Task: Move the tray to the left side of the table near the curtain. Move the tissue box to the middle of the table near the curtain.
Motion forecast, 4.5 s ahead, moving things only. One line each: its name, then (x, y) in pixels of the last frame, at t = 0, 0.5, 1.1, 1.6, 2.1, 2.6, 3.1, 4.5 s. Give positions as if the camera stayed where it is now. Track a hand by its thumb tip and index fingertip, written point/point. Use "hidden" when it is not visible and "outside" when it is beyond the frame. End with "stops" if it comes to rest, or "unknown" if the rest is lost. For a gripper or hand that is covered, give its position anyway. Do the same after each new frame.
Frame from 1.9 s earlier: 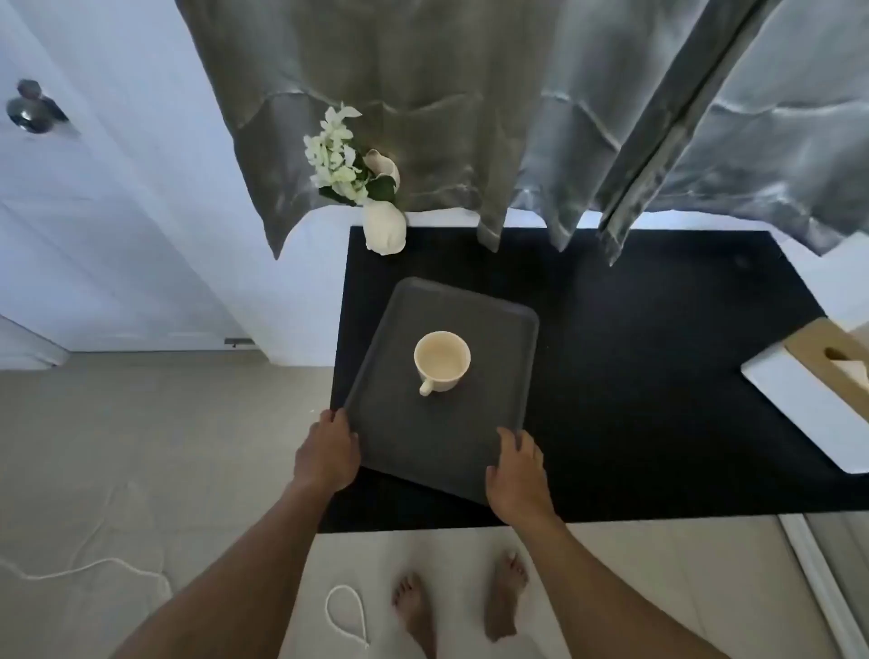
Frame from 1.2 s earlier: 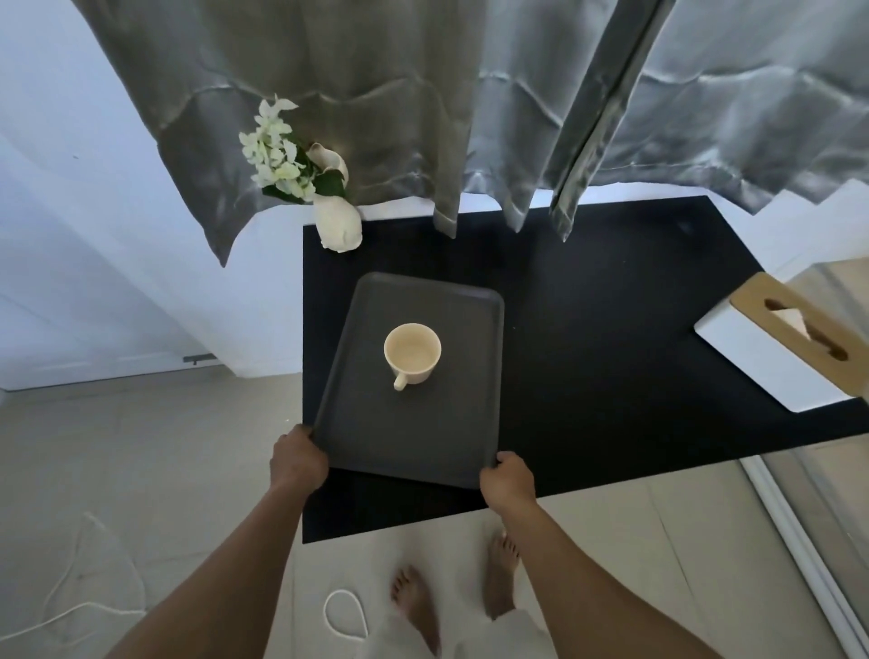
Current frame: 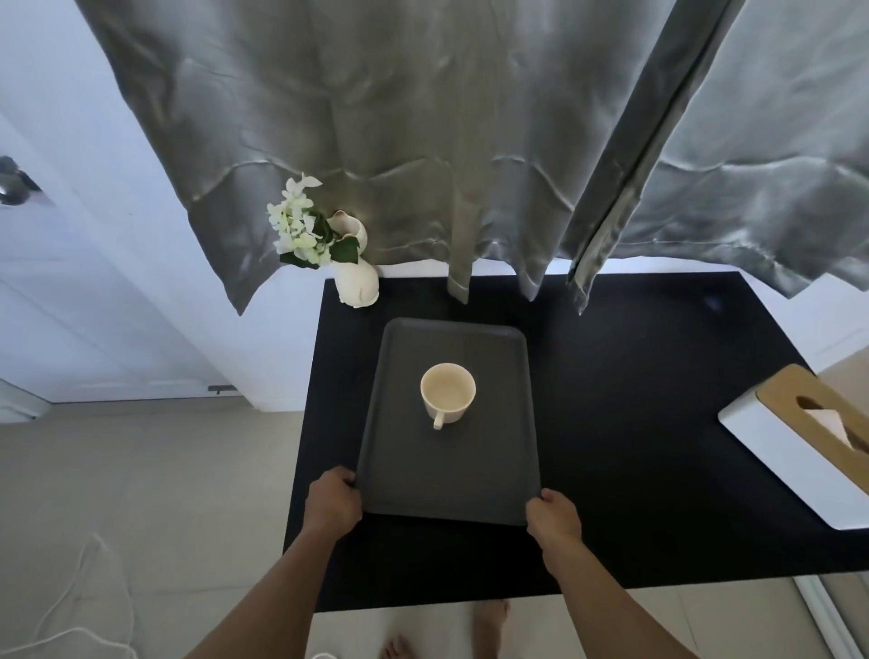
dark gray tray: (449, 419) (458, 391) (457, 367) (455, 351) stops
cream cup: (448, 393) (453, 368) (451, 345) (450, 329) stops
left hand: (349, 503)/(354, 484) (371, 475)/(368, 460) (379, 446)/(374, 434) (382, 426)/(374, 417) (390, 422)/(379, 412) (448, 403)/(435, 393) (490, 454)/(487, 463) (831, 416)/(803, 391)
right hand: (529, 510)/(545, 492) (542, 468)/(551, 457) (542, 436)/(540, 423) (541, 414)/(538, 404) (540, 410)/(546, 398) (555, 396)/(547, 396) (589, 438)/(597, 474) outside

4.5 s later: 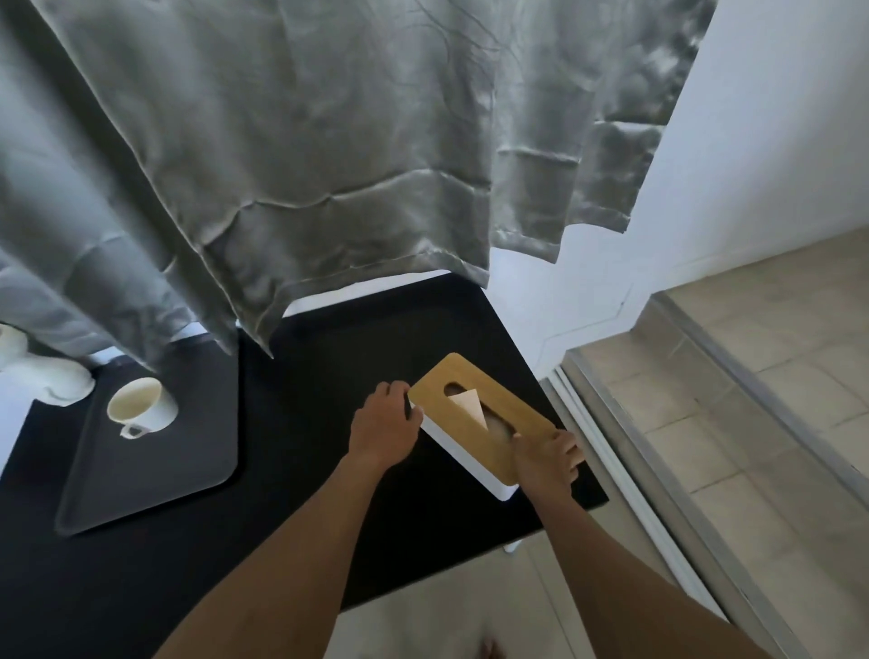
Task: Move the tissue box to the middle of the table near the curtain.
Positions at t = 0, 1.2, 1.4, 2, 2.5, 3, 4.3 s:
white tissue box with wooden lid: (479, 424) (487, 432) (485, 431) (430, 413) (376, 399) (349, 379) (341, 314)
left hand: (420, 405)/(410, 385) (449, 384)/(434, 374) (446, 389)/(430, 379) (386, 408)/(356, 396) (326, 399)/(293, 397) (295, 367)/(269, 378) (282, 296)/(278, 315)
right hand: (514, 436)/(556, 436) (513, 434)/(542, 444) (515, 435)/(543, 437) (475, 403)/(501, 394) (410, 376)/(425, 363) (371, 348)/(387, 339) (349, 281)/(365, 282)

